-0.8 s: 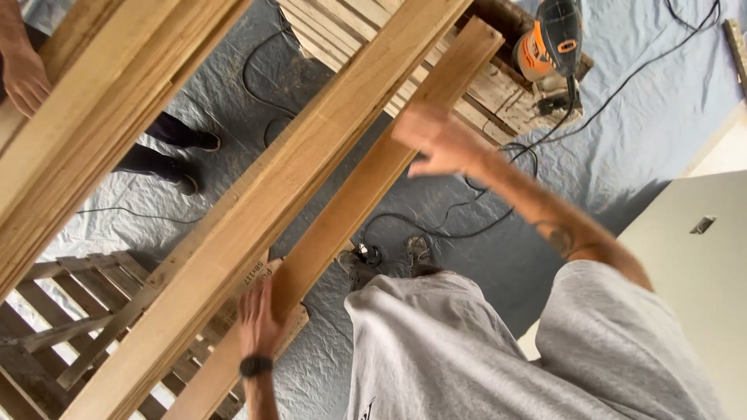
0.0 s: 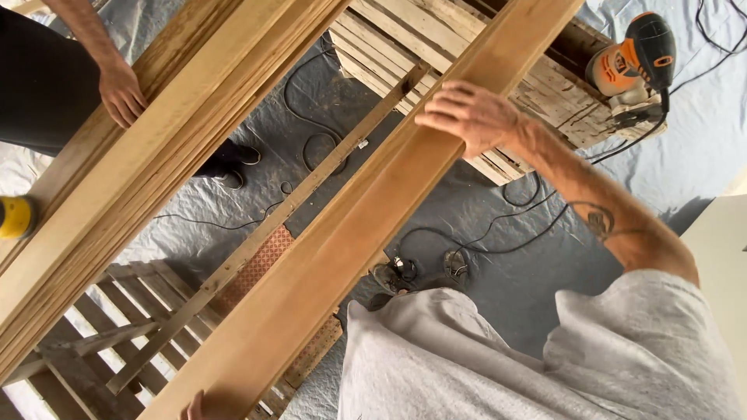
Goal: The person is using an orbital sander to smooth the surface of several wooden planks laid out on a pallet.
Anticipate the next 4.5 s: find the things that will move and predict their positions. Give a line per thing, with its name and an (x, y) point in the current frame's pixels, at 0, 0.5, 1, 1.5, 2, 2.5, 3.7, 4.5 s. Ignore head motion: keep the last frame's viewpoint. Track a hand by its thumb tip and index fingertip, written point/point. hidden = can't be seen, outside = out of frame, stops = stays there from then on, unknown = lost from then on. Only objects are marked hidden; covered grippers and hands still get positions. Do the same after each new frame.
stack of long wooden planks: (356, 222) (344, 221) (338, 232) (334, 239) stops
right hand: (456, 159)/(420, 122) (456, 146)/(416, 98) (379, 170)/(364, 119) (375, 175)/(364, 135) (405, 187)/(347, 187) (418, 213)/(360, 202) (443, 367)/(416, 335) (370, 408)/(321, 339)

